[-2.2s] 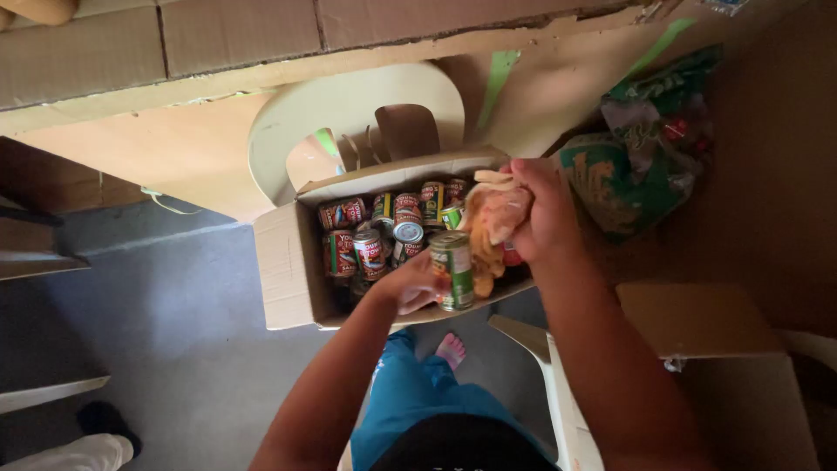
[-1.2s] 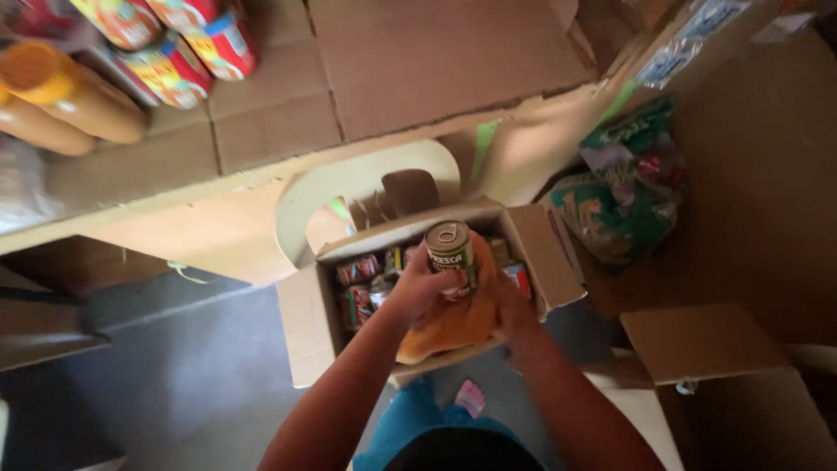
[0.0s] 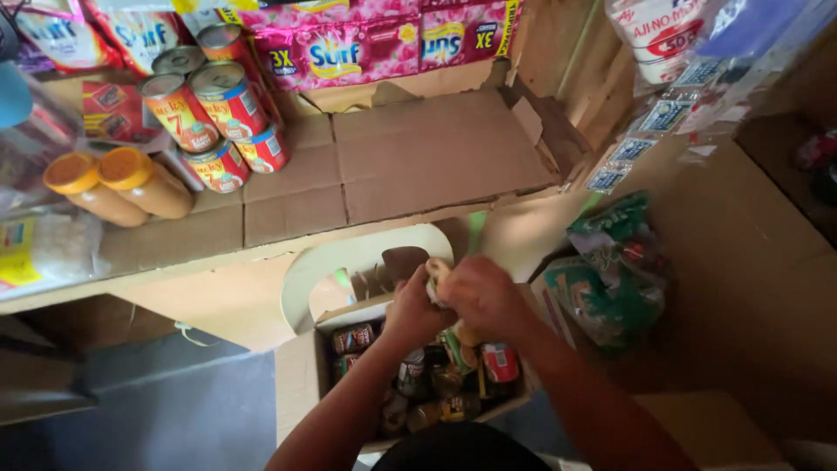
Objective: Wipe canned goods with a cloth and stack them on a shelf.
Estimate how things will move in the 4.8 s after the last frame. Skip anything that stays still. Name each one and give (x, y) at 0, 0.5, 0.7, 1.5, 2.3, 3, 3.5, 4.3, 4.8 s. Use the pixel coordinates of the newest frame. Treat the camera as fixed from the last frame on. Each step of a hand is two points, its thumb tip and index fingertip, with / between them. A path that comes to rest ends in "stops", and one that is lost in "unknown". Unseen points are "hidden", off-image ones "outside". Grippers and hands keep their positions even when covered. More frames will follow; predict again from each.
orange cloth: (447, 288) (454, 256) (469, 280) (435, 304) (444, 310) stops
green Fresca tuna can: (435, 288) (426, 273) (421, 279) (407, 279) (505, 52) hidden outside outside outside
left hand: (454, 314)/(437, 271) (395, 255)/(435, 240) (380, 271)/(424, 253) (383, 272)/(417, 262) (515, 114)/outside unknown
right hand: (449, 294)/(453, 289) (448, 258)/(449, 247) (487, 229)/(457, 232) (425, 281)/(425, 263) (491, 152)/(517, 41) unknown

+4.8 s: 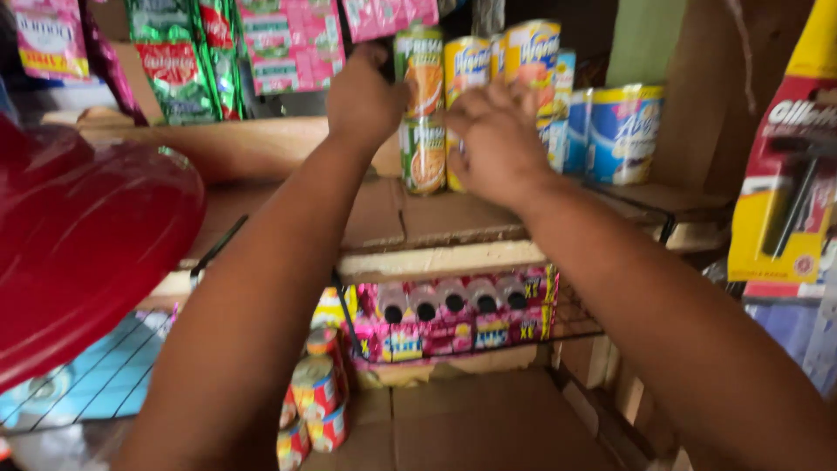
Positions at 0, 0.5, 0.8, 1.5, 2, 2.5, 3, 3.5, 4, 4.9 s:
left hand: (410, 83)/(382, 58) (476, 275)/(476, 282) outside outside outside outside outside outside outside outside
right hand: (458, 156)/(436, 119) (505, 290)/(537, 269) outside outside outside outside outside outside outside outside

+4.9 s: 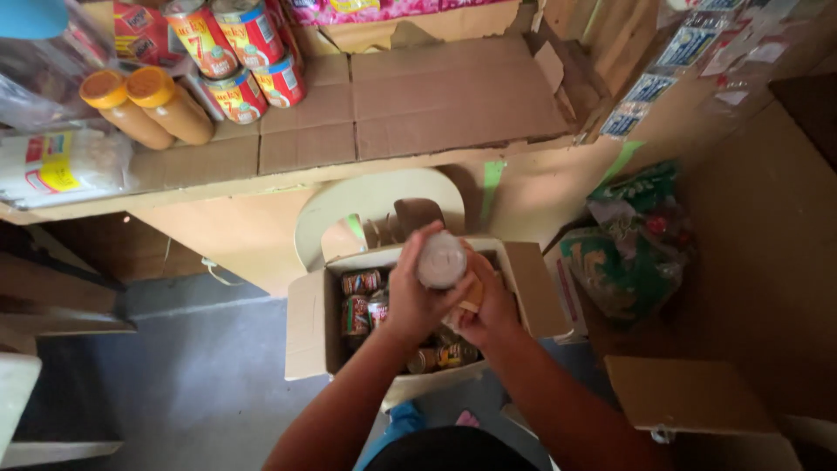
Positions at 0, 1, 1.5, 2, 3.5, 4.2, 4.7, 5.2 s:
orange cloth: (468, 293) (436, 309) (436, 327) stops
green Fresca tuna can: (441, 264) (376, 252) (377, 183) hidden outside outside outside hidden
left hand: (468, 273)/(428, 219) (354, 233)/(389, 239) (405, 202)/(357, 137) unknown
right hand: (476, 254)/(457, 242) (433, 285)/(450, 242) (390, 236)/(405, 152) unknown

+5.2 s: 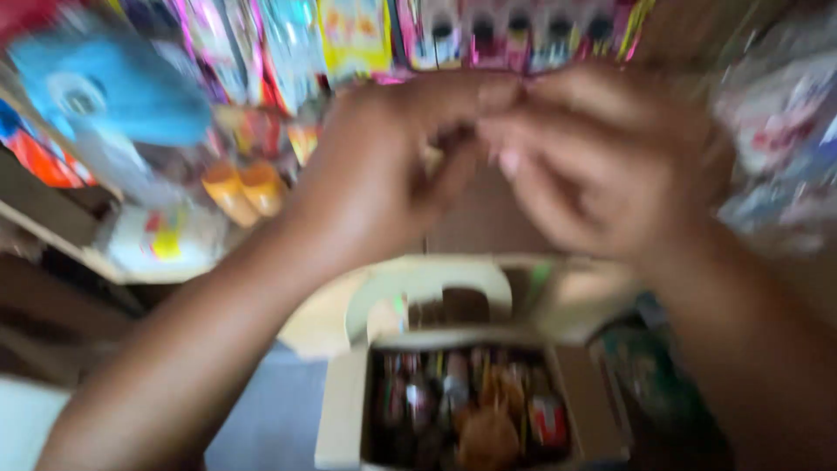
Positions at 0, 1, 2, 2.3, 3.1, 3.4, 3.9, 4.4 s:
orange cloth: (489, 425) (492, 442) (531, 438) (523, 461) outside (521, 461) (555, 427) (500, 394)
green Fresca tuna can: hidden hidden (503, 437) (503, 437) (503, 437) (502, 436) (501, 434) (511, 454)
red Young's Town sardine can: hidden (429, 417) (437, 403) (433, 394) stops
red Young's Town sardine can: hidden (467, 392) (467, 392) (467, 392) (461, 396) (435, 429) stops
left hand: (484, 141)/(502, 92) (445, 468)/(449, 437) (448, 428)/(440, 391) (462, 460)/(457, 447) (472, 426)/(477, 408) (508, 439)/(504, 432) (505, 458)/(493, 419) outside/(531, 438)
right hand: (503, 137)/(489, 117) (500, 458)/(488, 434) (531, 460)/(537, 416) outside/(534, 462) outside/(499, 458) outside/(524, 446) (553, 434)/(563, 410) (500, 420)/(511, 412)

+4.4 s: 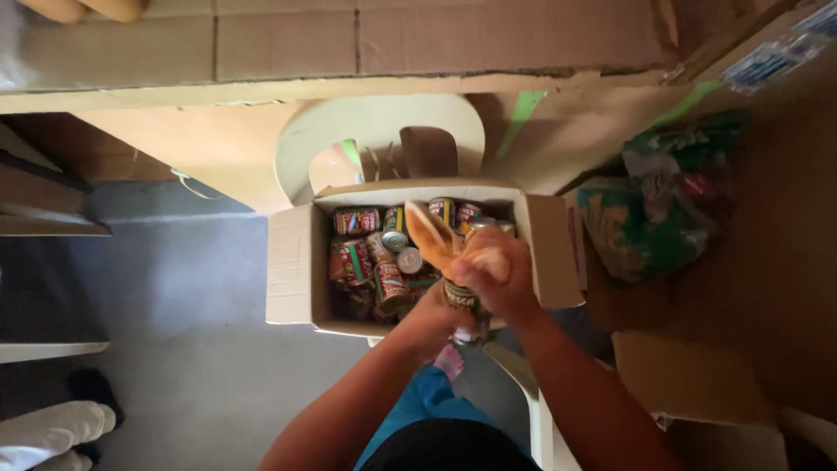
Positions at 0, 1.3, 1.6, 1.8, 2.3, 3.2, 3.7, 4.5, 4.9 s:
orange cloth: (451, 246) (470, 213) (436, 253) (444, 208) (437, 253) stops
green Fresca tuna can: (462, 304) (426, 253) (394, 237) (394, 259) (378, 176) hidden hidden hidden hidden
left hand: (472, 327)/(484, 288) (376, 229)/(440, 223) (390, 227)/(437, 220) (385, 235)/(433, 218) (410, 190)/(384, 152) unknown
right hand: (449, 274)/(463, 264) (485, 213)/(482, 230) (410, 296)/(439, 258) (450, 218)/(441, 213) (431, 204)/(418, 144) unknown

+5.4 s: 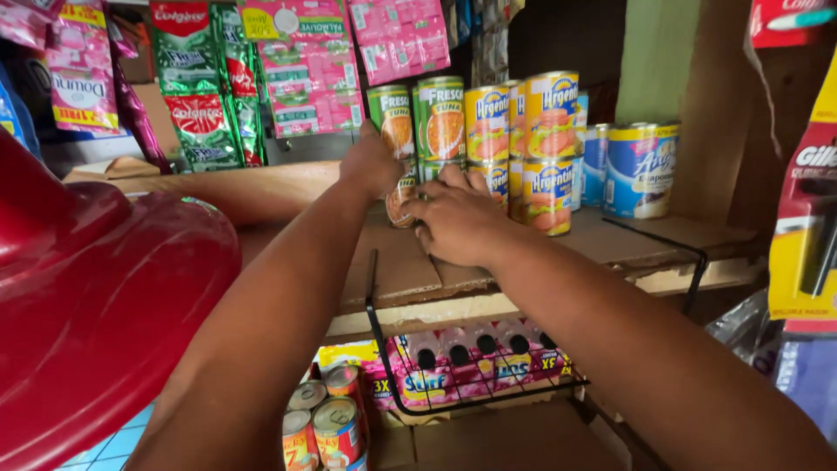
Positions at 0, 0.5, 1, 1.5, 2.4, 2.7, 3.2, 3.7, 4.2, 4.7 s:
left hand: (406, 167)/(366, 132) (405, 170)/(367, 131) (404, 171)/(360, 134) (394, 142)/(390, 138) outside outside outside outside outside outside
right hand: (423, 237)/(404, 214) (424, 243)/(407, 216) (426, 231)/(408, 212) (440, 211)/(439, 201) outside outside outside outside outside outside

